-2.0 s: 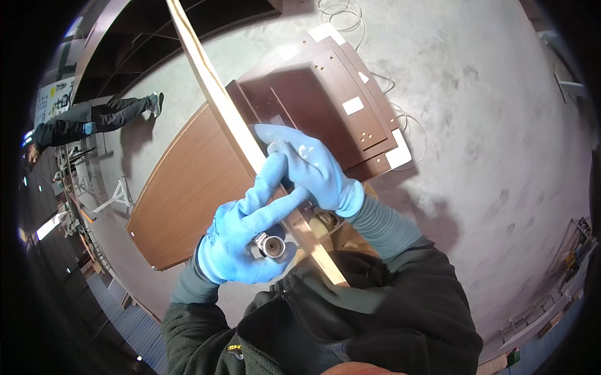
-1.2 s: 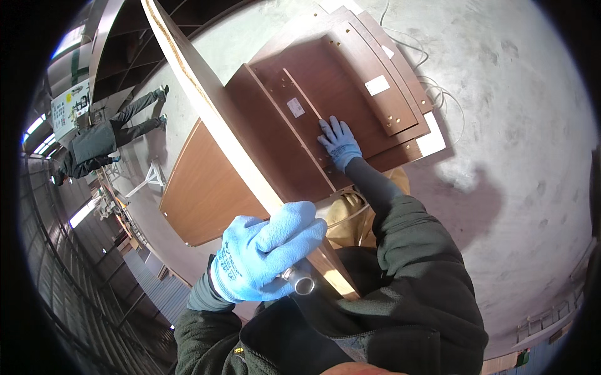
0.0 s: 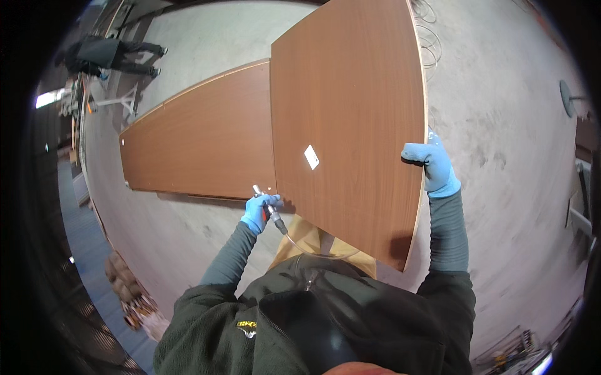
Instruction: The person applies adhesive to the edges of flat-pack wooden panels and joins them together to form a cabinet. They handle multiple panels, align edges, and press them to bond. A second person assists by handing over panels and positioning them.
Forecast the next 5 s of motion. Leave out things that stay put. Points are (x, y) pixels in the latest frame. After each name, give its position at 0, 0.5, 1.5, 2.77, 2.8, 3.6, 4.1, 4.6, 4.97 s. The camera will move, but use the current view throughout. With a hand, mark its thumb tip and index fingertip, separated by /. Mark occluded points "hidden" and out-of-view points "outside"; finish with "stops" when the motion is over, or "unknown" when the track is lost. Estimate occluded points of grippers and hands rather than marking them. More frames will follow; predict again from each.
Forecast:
brown wooden panel with white label: (346, 131) (347, 120) (400, 276) (454, 281) (455, 280) (444, 283) (438, 287) (419, 308) (422, 305)
metal air spray gun with hose: (269, 208) (306, 216) (331, 256) (356, 256) (356, 256) (354, 268) (349, 271) (317, 218) (311, 198)
left hand: (269, 198)/(272, 195) (302, 204)/(300, 204) (336, 249)/(335, 248) (363, 248)/(361, 245) (363, 248)/(360, 245) (362, 263)/(360, 260) (357, 266)/(355, 261) (324, 216)/(321, 204) (315, 197)/(311, 186)
right hand: (407, 147)/(403, 135) (380, 151)/(378, 153) outside (474, 329)/(479, 325) (474, 328)/(479, 325) (459, 335)/(462, 335) (447, 339)/(453, 334) (436, 344)/(446, 335) (443, 354)/(458, 341)

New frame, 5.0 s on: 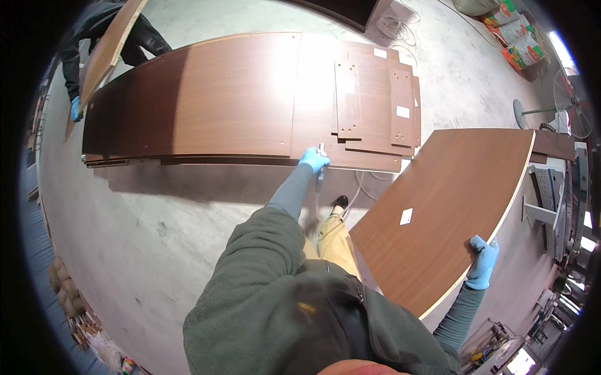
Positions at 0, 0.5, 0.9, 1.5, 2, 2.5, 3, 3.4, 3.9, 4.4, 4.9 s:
brown wooden panel with white label: (447, 208) (453, 188) (447, 186) stops
metal air spray gun with hose: (321, 164) (268, 200) (256, 200) (252, 206) (257, 204) (259, 204) (259, 204) (257, 203) (260, 199) stops
left hand: (326, 162)/(321, 155) (274, 195)/(270, 192) (258, 191)/(255, 189) (253, 197)/(250, 196) (257, 195)/(256, 194) (260, 196)/(257, 196) (260, 196)/(258, 196) (260, 195)/(258, 195) (263, 192)/(262, 192) stops
right hand: (475, 239)/(479, 227) (477, 210)/(480, 202) (478, 201)/(482, 196) (478, 198)/(481, 201) (474, 199)/(478, 194) stops

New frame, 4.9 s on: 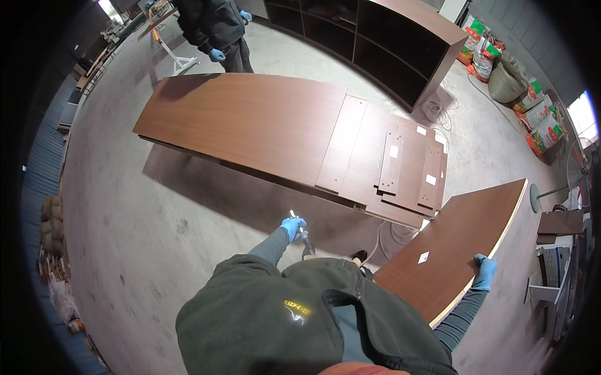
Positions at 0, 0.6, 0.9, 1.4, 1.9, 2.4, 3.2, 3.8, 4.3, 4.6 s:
metal air spray gun with hose: (300, 228) (290, 230) (284, 231) (275, 232) (275, 231) (272, 233) stops
left hand: (304, 222)/(303, 222) (294, 222)/(291, 222) (286, 223)/(284, 222) (278, 225)/(276, 224) (278, 224)/(276, 223) (275, 226)/(273, 225) stops
right hand: (479, 257)/(482, 256) (481, 253)/(479, 254) (483, 253)/(479, 255) (485, 248)/(483, 248) stops

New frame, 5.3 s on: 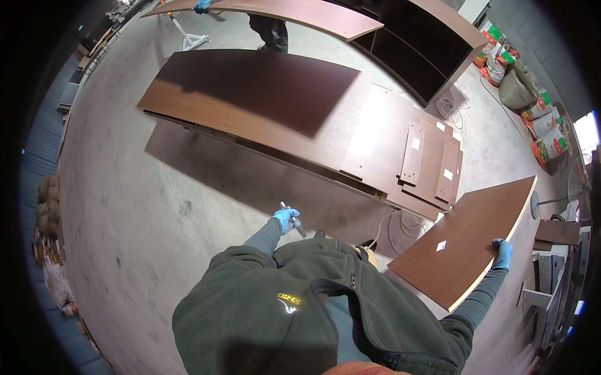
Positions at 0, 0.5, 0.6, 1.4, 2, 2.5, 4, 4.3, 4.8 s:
metal air spray gun with hose: (293, 219) (295, 218) (296, 218) (296, 219) (296, 219) (296, 221) (297, 221) (301, 217) (324, 214)
left hand: (297, 211)/(295, 213) (299, 210)/(297, 211) (299, 210)/(298, 211) (299, 210)/(298, 211) (300, 212)/(298, 211) (299, 212)/(299, 213) (300, 213)/(297, 213) (306, 209)/(304, 210) (329, 209)/(326, 205)
right hand: (498, 242)/(494, 242) (500, 239)/(495, 240) (499, 239)/(495, 240) (500, 239)/(495, 239) (499, 239)/(494, 240) (499, 239)/(495, 240) (493, 243)/(491, 244) (495, 243)/(494, 243) (515, 239)/(509, 238)

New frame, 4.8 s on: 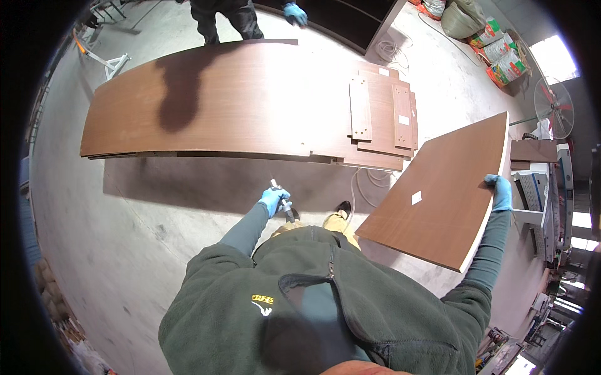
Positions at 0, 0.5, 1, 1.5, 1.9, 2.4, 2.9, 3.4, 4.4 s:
brown wooden panel with white label: (448, 189) (455, 188) (432, 166) (411, 133) (316, 95) (232, 85) (220, 93) (209, 95) (210, 109)
metal air spray gun with hose: (283, 200) (327, 192) (347, 184) (346, 180) (280, 183) (226, 182) (229, 185) (215, 185) (228, 191)
left hand: (286, 193)/(282, 190) (333, 190)/(333, 187) (353, 177)/(353, 177) (349, 175)/(349, 175) (276, 175)/(278, 173) (223, 173)/(217, 177) (226, 176)/(217, 179) (216, 173)/(207, 179) (227, 178)/(216, 187)
right hand: (494, 175)/(488, 176) (514, 207)/(508, 189) (505, 215)/(497, 174) (495, 230)/(488, 165) (432, 101)/(418, 58) outside (237, 6)/(245, 3) (243, 3)/(247, 2) (233, 14)/(233, 12)

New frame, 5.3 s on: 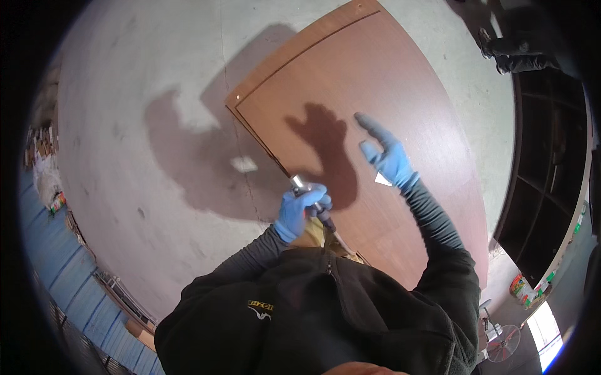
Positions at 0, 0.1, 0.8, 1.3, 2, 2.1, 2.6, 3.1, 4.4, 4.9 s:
metal air spray gun with hose: (313, 202) (316, 197) (364, 96) (300, 98) (380, 174) (430, 158) (412, 249) (406, 243) (392, 229) (382, 269)
left hand: (317, 200)/(314, 194) (321, 197)/(321, 189) (333, 169)/(316, 135) (335, 186)/(322, 146) (334, 186)/(321, 146) (335, 186)/(321, 146) (338, 191)/(326, 151) (322, 177)/(309, 137) (329, 178)/(326, 144) (350, 218)/(359, 184)
right hand: (383, 130)/(386, 106) (349, 156)/(349, 126) (350, 72)/(353, 89) (285, 81)/(289, 102) (359, 167)/(373, 173) (400, 156)/(409, 155) (413, 233)/(405, 243) (407, 232)/(404, 231) (386, 224)/(385, 224) (377, 277)/(380, 270)

